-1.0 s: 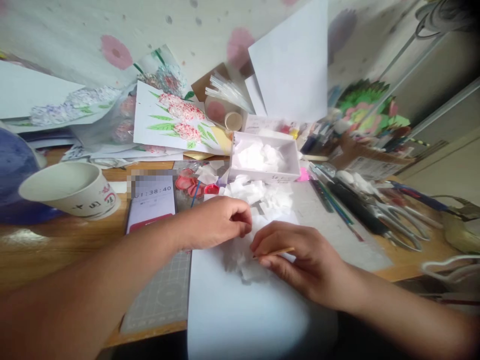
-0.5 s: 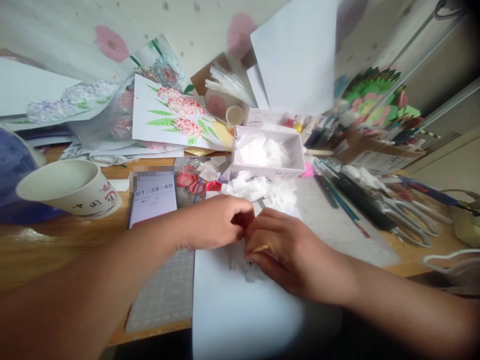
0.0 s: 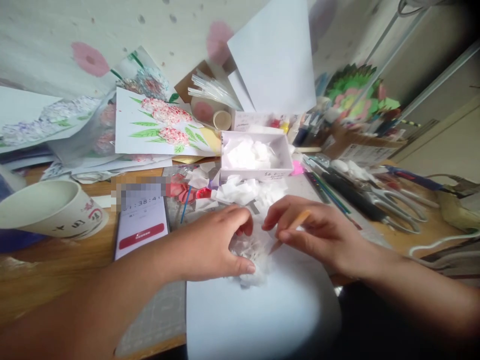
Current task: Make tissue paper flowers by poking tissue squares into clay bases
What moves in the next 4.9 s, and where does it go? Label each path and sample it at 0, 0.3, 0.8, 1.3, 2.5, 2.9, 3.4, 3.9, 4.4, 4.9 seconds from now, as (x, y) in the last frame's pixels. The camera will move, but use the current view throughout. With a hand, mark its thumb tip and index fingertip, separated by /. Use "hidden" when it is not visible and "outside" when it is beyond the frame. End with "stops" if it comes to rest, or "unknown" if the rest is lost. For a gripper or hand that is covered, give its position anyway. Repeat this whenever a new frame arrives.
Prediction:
thin wooden-handled poking tool: (290, 229) (290, 236) (272, 248) (263, 264) (296, 192) (301, 187) (300, 189) (309, 246) (283, 246) (271, 262)
white tissue paper flower: (251, 258) (247, 260) (246, 267) (241, 267) (248, 260) (249, 260) (248, 260) (251, 261) (246, 263) (244, 264)
white tissue square: hidden hidden hidden hidden hidden (269, 209) (270, 204) (255, 240) (241, 258) (240, 266)
left hand: (253, 269)/(246, 238) (240, 255)/(243, 243) (238, 254)/(240, 245) (237, 254)/(241, 246) (240, 256)/(246, 243) (241, 256)/(246, 243) (239, 257)/(244, 243) (241, 258)/(244, 244) (239, 258)/(244, 245) (242, 260)/(245, 246)
right hand: (282, 233)/(287, 245) (279, 242)/(277, 248) (265, 260)/(267, 270) (253, 272)/(246, 278) (286, 194)/(283, 199) (297, 187)/(298, 195) (294, 185)/(294, 192) (300, 253)/(290, 253) (275, 253)/(270, 264) (262, 273)/(255, 280)

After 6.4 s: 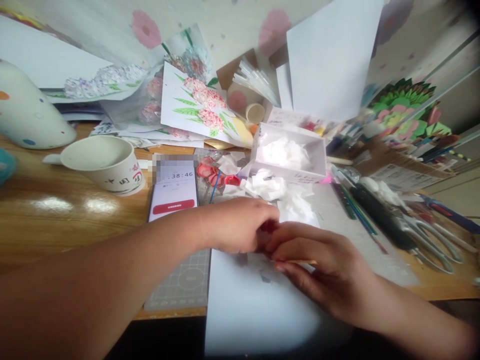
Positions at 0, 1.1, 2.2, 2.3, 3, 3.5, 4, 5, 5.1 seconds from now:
thin wooden-handled poking tool: (299, 262) (312, 274) (336, 193) (333, 195) (341, 204) (346, 195) (341, 197) (308, 256) (309, 255)
white tissue paper flower: (264, 260) (270, 254) (278, 248) (279, 248) (280, 248) (279, 248) (277, 248) (269, 257) (270, 257)
white tissue square: hidden hidden hidden hidden (305, 204) (307, 204) (306, 205) (266, 271) (269, 269)
left hand: (262, 246)/(268, 240) (259, 254)/(271, 240) (265, 252)/(272, 237) (266, 254)/(273, 238) (268, 252)/(274, 237) (267, 253)/(274, 238) (263, 253)/(270, 237) (269, 254)/(272, 238) (269, 253)/(272, 238)
right hand: (281, 268)/(274, 273) (291, 285)/(285, 281) (325, 191)/(320, 199) (322, 191)/(318, 197) (326, 210)/(324, 213) (340, 196)/(335, 206) (338, 195)/(334, 204) (295, 264)/(291, 271) (294, 263)/(290, 266)

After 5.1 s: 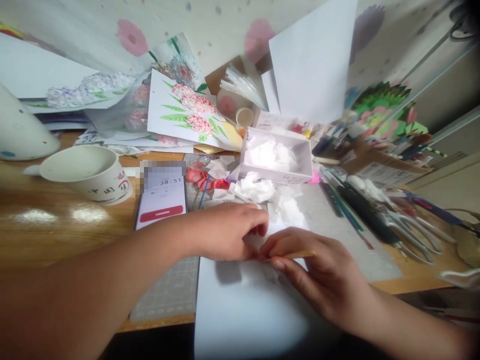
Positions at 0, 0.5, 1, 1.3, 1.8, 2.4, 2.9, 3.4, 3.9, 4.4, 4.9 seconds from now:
thin wooden-handled poking tool: (291, 256) (296, 262) (296, 270) (282, 276) (280, 291) (298, 289) (337, 199) (333, 223) (349, 219) (320, 241) (293, 261)
white tissue paper flower: (258, 260) (260, 254) (259, 256) (254, 253) (252, 253) (262, 255) (263, 248) (264, 248) (260, 250) stops
white tissue square: (253, 272) (264, 273) hidden hidden hidden hidden hidden hidden hidden hidden hidden
white tissue square: hidden hidden hidden hidden hidden hidden (295, 206) (297, 211) (295, 216) (250, 280) (258, 274)
left hand: (257, 256)/(260, 241) (267, 272)/(261, 236) (246, 265)/(261, 241) (244, 272)/(261, 244) (247, 273)/(261, 245) (252, 274)/(265, 245) (244, 255)/(263, 243) (242, 251)/(263, 240) (245, 252)/(265, 239) (249, 259)/(264, 242) (264, 271)/(264, 240)
right hand: (278, 264)/(273, 268) (281, 264)/(272, 264) (278, 274)/(269, 270) (267, 275)/(259, 276) (266, 278)/(257, 281) (283, 295)/(278, 292) (326, 204)/(326, 212) (318, 224)/(315, 228) (340, 225)/(342, 234) (292, 342)/(283, 339) (280, 268)/(277, 276)

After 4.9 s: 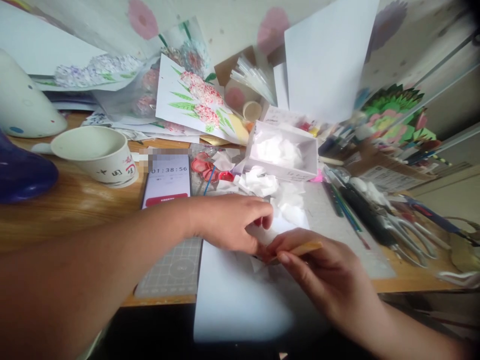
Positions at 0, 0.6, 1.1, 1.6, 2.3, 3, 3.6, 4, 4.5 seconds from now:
thin wooden-handled poking tool: (294, 252) (286, 284) (313, 292) (311, 257) (341, 206) (335, 243) (327, 296) (293, 291) (346, 237)
white tissue square: hidden hidden hidden hidden (305, 203) (283, 267) (271, 264) hidden hidden
left hand: (265, 260)/(265, 232) (251, 258)/(267, 235) (252, 260)/(265, 233) (259, 263)/(270, 236) (246, 241)/(272, 233) (247, 246)/(268, 233) (251, 259)/(271, 232) (252, 263)/(273, 233) (261, 271)/(271, 231)
right hand: (281, 257)/(278, 264) (269, 273)/(262, 273) (287, 277)/(278, 279) (292, 263)/(284, 258) (328, 211)/(330, 216) (328, 319)/(301, 307) (298, 298)/(284, 293) (276, 280)/(271, 279) (327, 244)/(322, 245)

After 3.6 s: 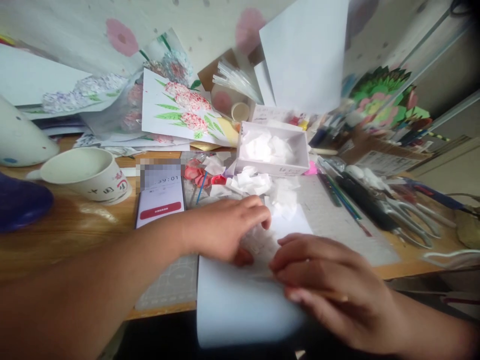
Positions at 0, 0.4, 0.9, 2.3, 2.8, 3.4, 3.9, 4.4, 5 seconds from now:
thin wooden-handled poking tool: (318, 291) (289, 289) (334, 230) (339, 337) (319, 203) (299, 268) (302, 301) (283, 322) (314, 252)
white tissue square: hidden hidden hidden hidden (289, 199) (263, 273) (266, 265) hidden hidden
left hand: (249, 261)/(267, 231) (249, 265)/(268, 232) (258, 271)/(267, 230) (251, 250)/(268, 229) (250, 247)/(267, 228) (250, 253)/(266, 231) (250, 254)/(266, 232) (258, 233)/(263, 226) (252, 256)/(258, 231)
right hand: (289, 296)/(277, 292) (272, 279)/(267, 279) (317, 238)/(311, 240) (313, 314)/(301, 303) (307, 201)/(302, 199) (289, 276)/(285, 279) (285, 290)/(278, 289) (280, 304)/(272, 301) (296, 255)/(286, 249)

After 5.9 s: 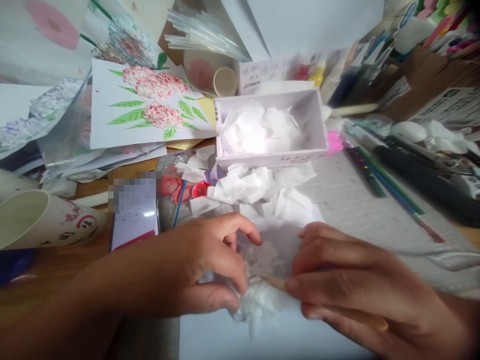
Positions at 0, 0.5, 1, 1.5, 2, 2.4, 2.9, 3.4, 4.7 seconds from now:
thin wooden-handled poking tool: (324, 302) (321, 295) (317, 276) (308, 279) (348, 190) (349, 183) (333, 248) (391, 226) (269, 279)
white tissue paper flower: (259, 288) (254, 288) (260, 293) (253, 292) (250, 287) (247, 287) (247, 287) (246, 289) (241, 292)
white tissue square: hidden hidden hidden hidden (291, 211) (291, 211) (291, 211) (291, 228) hidden
left hand: (235, 307)/(248, 304) (242, 288)/(253, 270) (236, 314)/(247, 306) (242, 280)/(249, 286) (238, 259)/(247, 273) (238, 260)/(248, 272) (239, 261)/(249, 273) (239, 260)/(249, 272) (225, 244)/(235, 263)
right hand: (308, 319)/(291, 308) (305, 309)/(286, 297) (301, 284)/(288, 283) (296, 281)/(286, 282) (326, 190)/(323, 201) (331, 177)/(320, 191) (312, 249)/(303, 250) (369, 224)/(345, 227) (258, 284)/(259, 301)

